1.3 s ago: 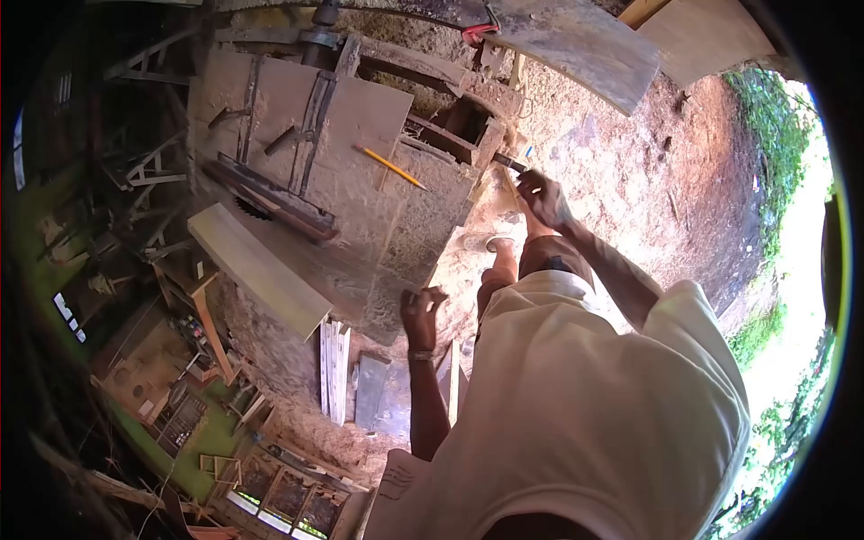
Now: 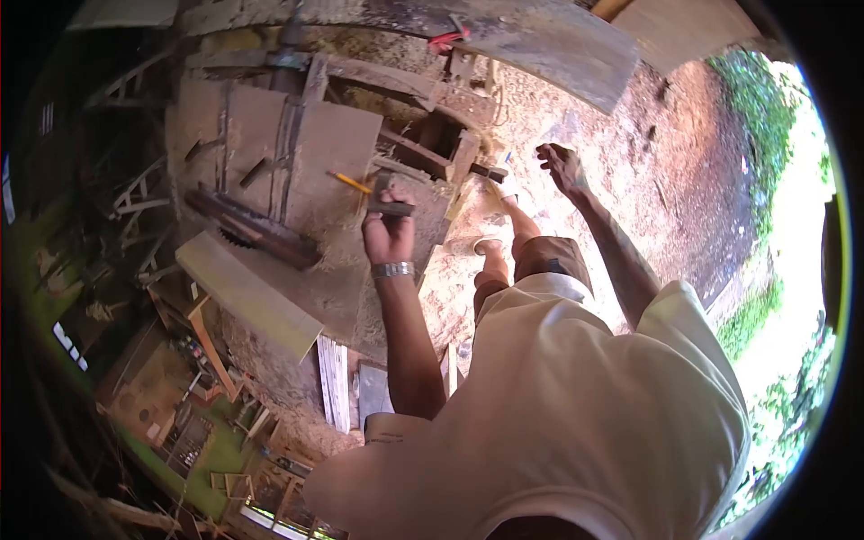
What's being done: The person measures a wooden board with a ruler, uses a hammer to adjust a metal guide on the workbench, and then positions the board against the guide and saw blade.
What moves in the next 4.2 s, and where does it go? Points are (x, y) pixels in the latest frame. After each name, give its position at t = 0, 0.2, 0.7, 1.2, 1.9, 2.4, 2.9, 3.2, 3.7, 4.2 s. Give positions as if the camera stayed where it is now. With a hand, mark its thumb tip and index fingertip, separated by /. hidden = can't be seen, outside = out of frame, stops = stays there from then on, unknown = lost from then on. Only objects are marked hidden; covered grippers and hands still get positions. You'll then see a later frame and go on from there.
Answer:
small dark flat bar: (391, 208) (387, 185) (388, 174) stops
left hand: (375, 195)/(380, 188) (376, 189)/(386, 176) (523, 212)/(524, 210) (521, 201)/(521, 200) (492, 160)/(509, 149) (494, 161)/(509, 153) (508, 171)/(514, 163) (514, 201)/(516, 199) (462, 302)/(469, 295) (292, 339)/(274, 342)
right hand: (543, 143)/(535, 150) (530, 155)/(528, 158) (508, 118)/(501, 123) (505, 120)/(500, 123) (501, 118)/(502, 123) (501, 119)/(502, 121) (501, 117)/(501, 122) (507, 121)/(502, 125) (590, 256)/(591, 259) (602, 242)/(603, 239)

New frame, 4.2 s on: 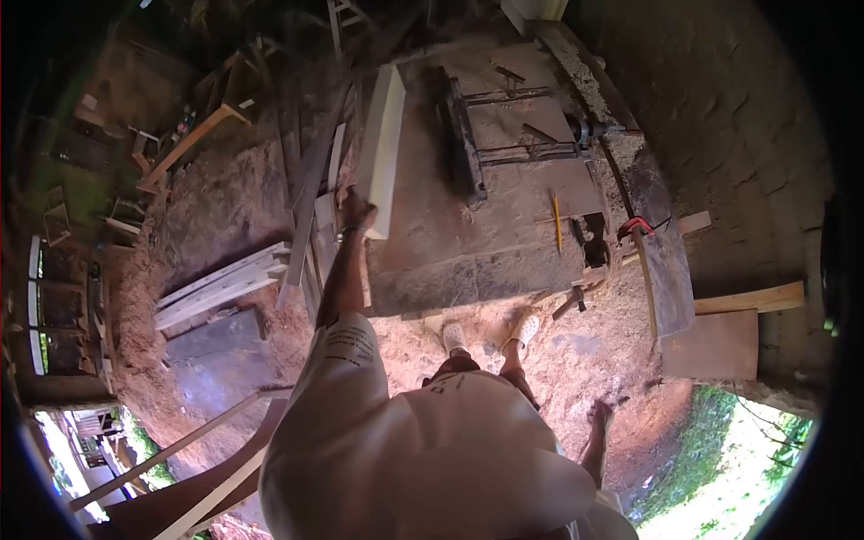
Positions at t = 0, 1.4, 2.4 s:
pale wooden board: (381, 148) (503, 297) (460, 321)
left hand: (369, 207)/(352, 188) (447, 280)/(466, 285) (463, 291)/(466, 276)
right hand: (596, 398)/(593, 400) (551, 397)/(566, 356) (519, 412)/(517, 386)

